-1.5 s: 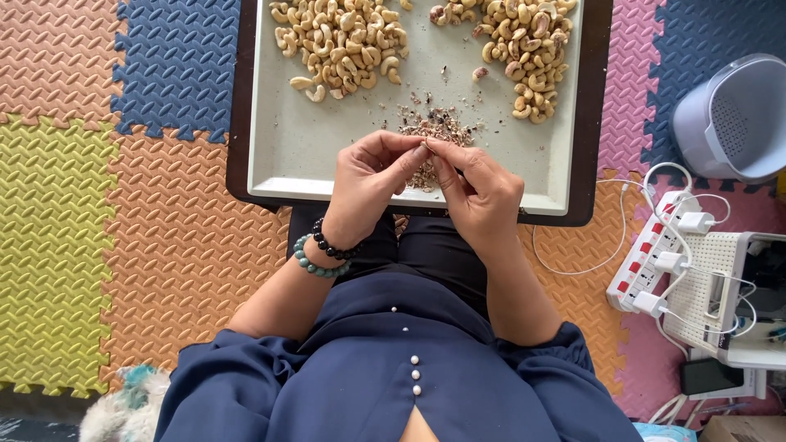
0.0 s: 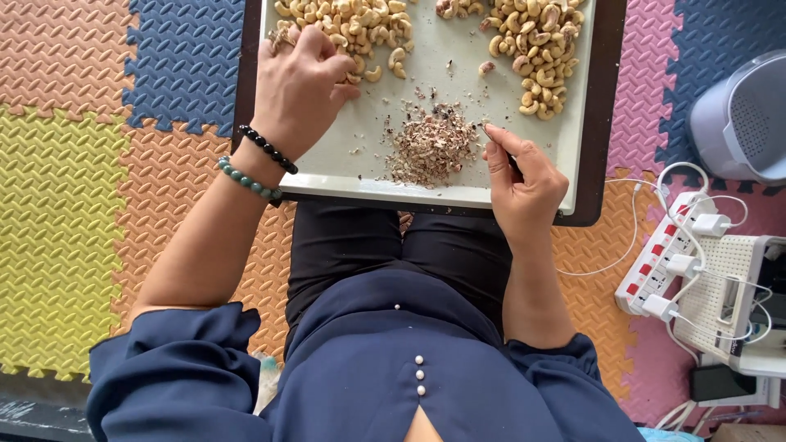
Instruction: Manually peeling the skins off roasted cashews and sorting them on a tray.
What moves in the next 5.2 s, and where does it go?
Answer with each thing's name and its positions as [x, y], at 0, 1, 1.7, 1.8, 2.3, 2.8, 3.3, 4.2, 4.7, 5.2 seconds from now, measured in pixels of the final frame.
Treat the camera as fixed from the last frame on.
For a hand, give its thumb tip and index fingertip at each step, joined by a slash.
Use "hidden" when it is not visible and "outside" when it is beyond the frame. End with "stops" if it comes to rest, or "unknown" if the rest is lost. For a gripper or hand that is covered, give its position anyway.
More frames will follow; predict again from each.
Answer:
small black-handled peeling knife: [515, 167] [475, 177] [487, 177] [487, 177] [488, 176] [487, 175] [504, 176] [504, 165] [472, 171] [469, 170]
pale cashew: [285, 37] [429, 142] [427, 150] [425, 150] [428, 145] [429, 142] hidden hidden hidden hidden
cashew with patches of brown skin: [486, 68] [486, 68] [486, 68] [486, 68] [486, 68] [486, 68] [486, 68] [441, 107] [426, 137] [427, 137]
left hand: [355, 86]/[349, 67] [431, 155]/[429, 134] [428, 162]/[425, 145] [427, 161]/[426, 146] [421, 145]/[426, 136] [417, 141]/[426, 134] [366, 66]/[364, 64] [432, 120]/[439, 88] [428, 151]/[426, 122] [430, 153]/[430, 123]
right hand: [489, 146]/[490, 128] [447, 154]/[440, 135] [443, 155]/[432, 141] [442, 156]/[431, 142] [443, 157]/[435, 149] [442, 159]/[431, 145] [462, 152]/[456, 135] [473, 137]/[472, 109] [435, 154]/[435, 135] [437, 151]/[433, 131]

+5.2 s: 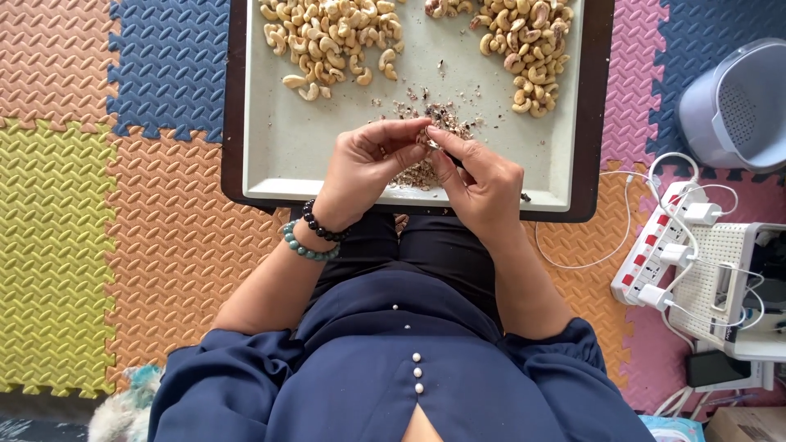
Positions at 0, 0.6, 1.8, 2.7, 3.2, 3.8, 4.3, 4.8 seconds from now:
small black-handled peeling knife: [467, 168] [482, 162] [476, 166] [460, 163] [465, 164] [468, 168] [464, 163] [467, 170]

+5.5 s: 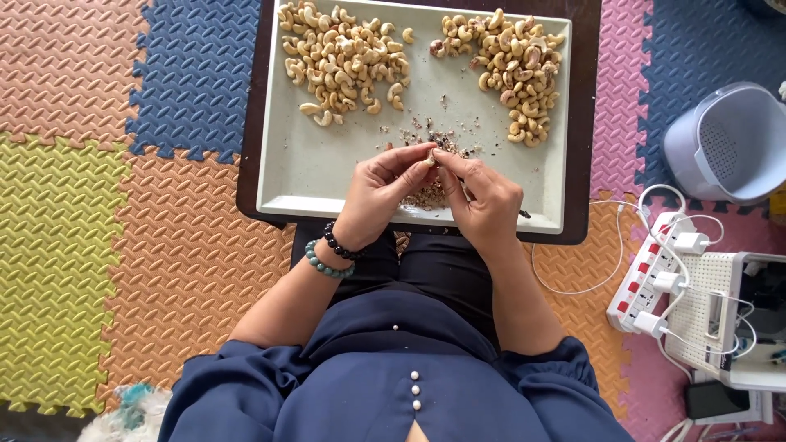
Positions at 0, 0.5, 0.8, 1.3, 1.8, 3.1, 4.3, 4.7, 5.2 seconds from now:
left hand: [424, 164]/[429, 145] [424, 166]/[428, 144] [421, 160]/[424, 134] [423, 159]/[425, 133] [419, 151]/[425, 132] [415, 149]/[425, 134] [421, 155]/[424, 136] stops
right hand: [444, 165]/[435, 153] [446, 162]/[441, 153] [441, 158]/[437, 144] [439, 155]/[429, 146] [446, 152]/[440, 137] [442, 153]/[437, 143] stops

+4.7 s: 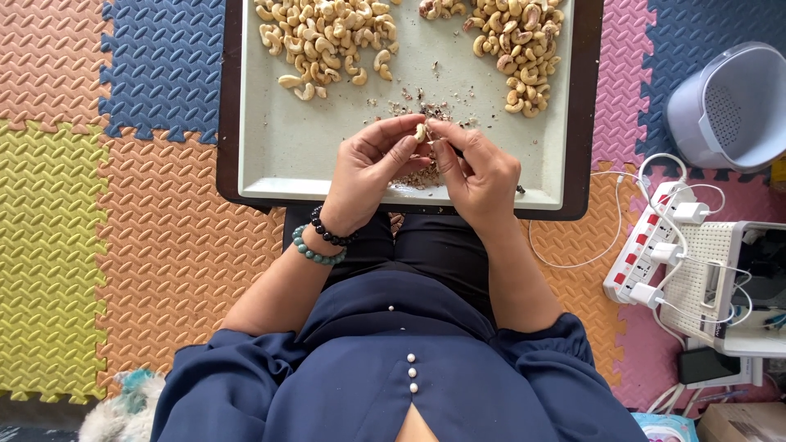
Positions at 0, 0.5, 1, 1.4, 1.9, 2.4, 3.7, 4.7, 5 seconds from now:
left hand: [411, 139]/[417, 117] [414, 143]/[418, 120] [414, 143]/[418, 121] [414, 141]/[416, 119] [418, 141]/[415, 122] [417, 144]/[418, 120] [418, 142]/[418, 118] [423, 144]/[421, 123] [427, 146]/[424, 121]

